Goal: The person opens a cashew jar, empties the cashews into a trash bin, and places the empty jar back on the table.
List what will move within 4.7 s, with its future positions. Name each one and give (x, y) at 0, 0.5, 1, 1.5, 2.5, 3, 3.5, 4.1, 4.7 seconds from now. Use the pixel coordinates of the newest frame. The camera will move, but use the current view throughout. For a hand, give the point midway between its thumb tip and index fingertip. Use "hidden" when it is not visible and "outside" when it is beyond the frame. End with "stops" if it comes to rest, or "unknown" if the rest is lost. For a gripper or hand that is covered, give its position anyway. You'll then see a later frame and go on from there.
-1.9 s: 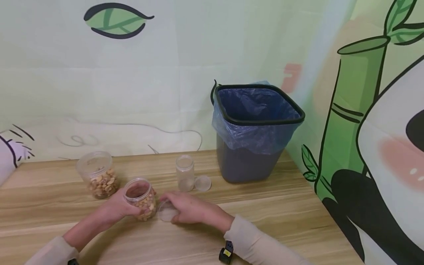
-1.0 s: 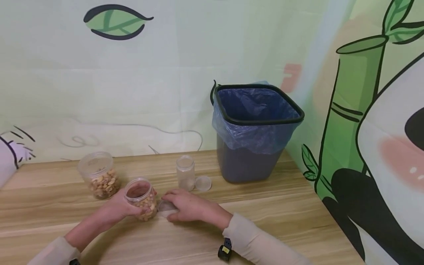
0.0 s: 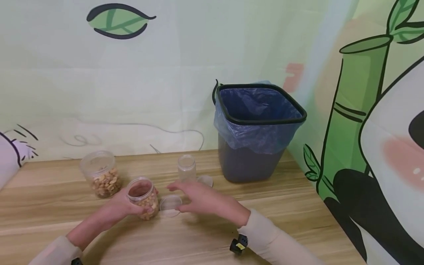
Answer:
medium clear plastic jar: (144, 198) (144, 198) (143, 198) (138, 189) (161, 156) (169, 145) (177, 133) (186, 122) (201, 101)
left hand: (156, 192) (154, 192) (153, 193) (151, 181) (163, 149) (171, 138) (178, 127) (188, 118) (201, 106)
right hand: (173, 192) (196, 167) (251, 134) (293, 125) (289, 119) (290, 121) stops

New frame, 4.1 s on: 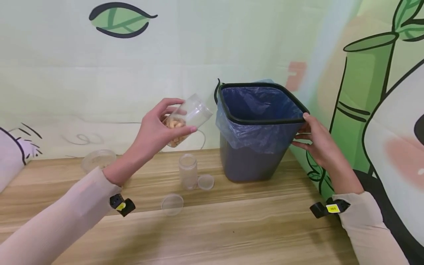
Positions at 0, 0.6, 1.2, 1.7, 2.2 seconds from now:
medium clear plastic jar: (187, 121) (203, 100) (209, 92) (228, 90) (234, 95)
left hand: (189, 117) (203, 105) (207, 97) (222, 94) (228, 100)

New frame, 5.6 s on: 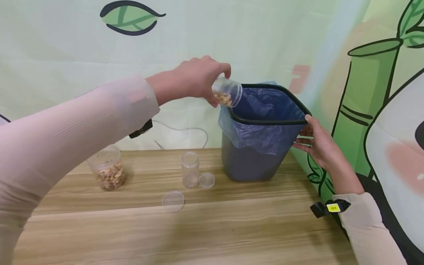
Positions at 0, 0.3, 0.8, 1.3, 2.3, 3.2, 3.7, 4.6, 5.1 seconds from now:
medium clear plastic jar: (226, 91) (233, 93) (249, 98) (242, 98) (259, 101) (244, 96) (237, 96) (202, 111) (172, 141)
left hand: (220, 96) (226, 98) (239, 102) (233, 101) (247, 104) (237, 94) (230, 99) (202, 110) (177, 143)

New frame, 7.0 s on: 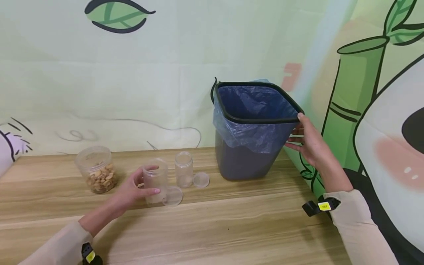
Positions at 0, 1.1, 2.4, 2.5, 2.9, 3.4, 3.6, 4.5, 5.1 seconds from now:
medium clear plastic jar: (156, 181) (162, 190) (158, 174) (159, 174) stops
wider clear round lid: (172, 196) (179, 186) (183, 184) stops
small narrow clear jar: (184, 169) (188, 162) (189, 157) stops
left hand: (161, 174) (167, 184) (163, 172) (164, 171) (166, 169) (160, 168) (155, 169) (147, 171) (144, 176)
right hand: (287, 123) (287, 122) (287, 122) (287, 122) (287, 122) (289, 123) (288, 126) (250, 165) (224, 172)

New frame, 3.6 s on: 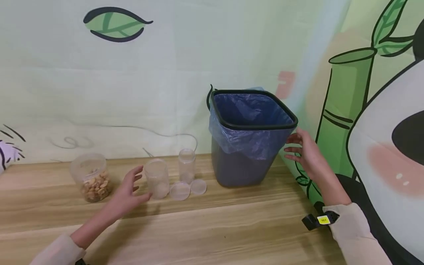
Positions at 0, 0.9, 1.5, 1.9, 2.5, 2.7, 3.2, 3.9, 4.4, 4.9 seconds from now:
left hand: (151, 176) (142, 177) (140, 182) (133, 186) (128, 191) (124, 192) (113, 192) (105, 193) (99, 194) (94, 192)
right hand: (283, 133) (246, 171) (221, 178) (207, 180) (191, 178) (186, 178) (174, 177) (162, 175) (156, 174) (151, 173)

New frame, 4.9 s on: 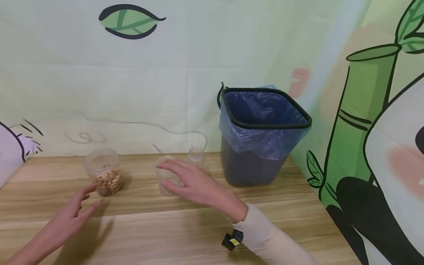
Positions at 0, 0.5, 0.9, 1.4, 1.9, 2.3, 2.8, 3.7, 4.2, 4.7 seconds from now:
left hand: (106, 188) (100, 186) (98, 179) (100, 174) (103, 168) (105, 167) (108, 165) (109, 161) (114, 161) (117, 164)
right hand: (161, 170) (156, 168) (152, 166) (143, 164) (133, 164) (127, 163) (126, 161) (121, 155) (116, 155) (113, 158)

